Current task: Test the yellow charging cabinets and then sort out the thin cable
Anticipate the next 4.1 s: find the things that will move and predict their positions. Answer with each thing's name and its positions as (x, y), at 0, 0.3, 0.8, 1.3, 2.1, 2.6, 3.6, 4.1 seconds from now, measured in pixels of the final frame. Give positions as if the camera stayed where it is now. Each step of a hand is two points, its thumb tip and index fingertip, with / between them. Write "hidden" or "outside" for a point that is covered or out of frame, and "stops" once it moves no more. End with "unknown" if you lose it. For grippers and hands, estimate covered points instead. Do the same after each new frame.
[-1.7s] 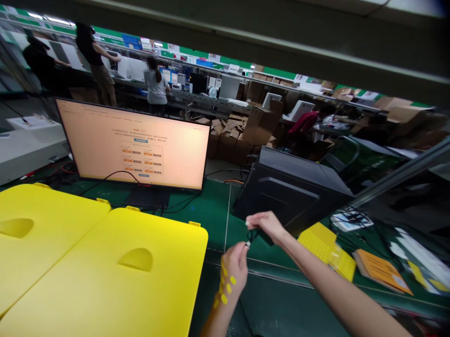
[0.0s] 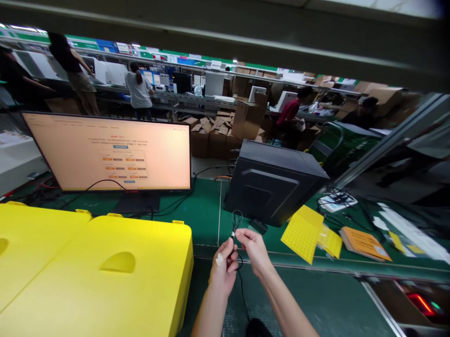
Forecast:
thin black cable: (234, 232) (234, 230) (236, 232) (239, 232) (239, 218) (237, 229) (237, 233) (239, 237)
small white tape piece: (219, 259) (214, 255) (219, 258) (226, 258) (226, 257) (226, 256) (234, 265) (237, 268)
small white tape piece: (233, 234) (233, 230) (236, 234) (238, 233) (219, 225) (237, 232) (241, 217) (243, 210)
left hand: (233, 238)/(233, 243) (232, 236)/(237, 239) (237, 240)/(234, 242) (239, 237)/(234, 237) (235, 237)/(231, 239) (239, 235)/(235, 236) (233, 238)/(238, 243) (240, 245)/(241, 245)
right hand: (235, 232)/(233, 236) (238, 230)/(240, 237) (244, 239)/(242, 235) (239, 234)/(240, 237) (222, 229)/(224, 225) (241, 232)/(239, 230) unknown

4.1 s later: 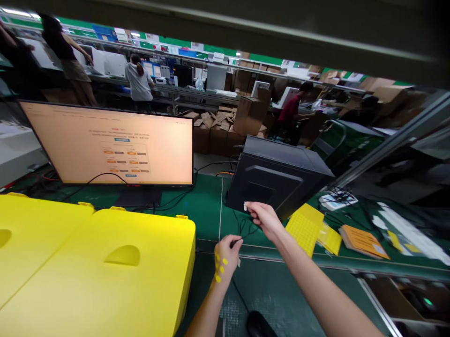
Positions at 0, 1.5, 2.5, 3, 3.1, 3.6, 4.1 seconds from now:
thin black cable: (241, 233) (231, 226) (238, 214) (204, 149) (205, 147) (212, 149) (208, 160)
small white tape piece: (238, 263) (223, 245) hidden hidden hidden hidden hidden
small white tape piece: (246, 206) (233, 272) hidden hidden hidden hidden hidden
left hand: (242, 240)/(243, 240) (235, 228)/(230, 230) (232, 168)/(230, 172) (208, 140)/(205, 143) (209, 138)/(206, 141) (212, 139)/(211, 139) (205, 162)/(204, 163)
right hand: (244, 206)/(249, 214) (236, 301)/(228, 281) (238, 209)/(228, 216) (257, 222)/(258, 231) (265, 234)/(266, 240) (236, 196)/(235, 189) (218, 152)/(214, 154)

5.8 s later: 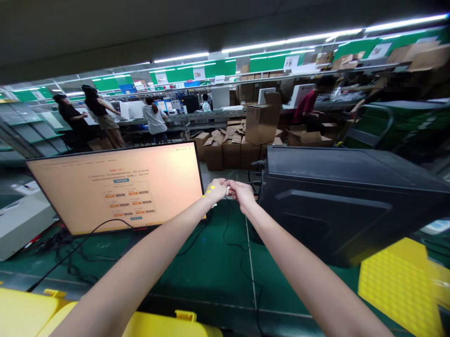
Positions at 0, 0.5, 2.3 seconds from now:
thin black cable: (229, 188) (236, 188) (234, 176)
left hand: (233, 181)/(231, 188) (236, 179)/(232, 183) (235, 176)/(239, 182)
right hand: (230, 179)/(228, 183) (233, 190)/(235, 191) (271, 251)/(266, 247)

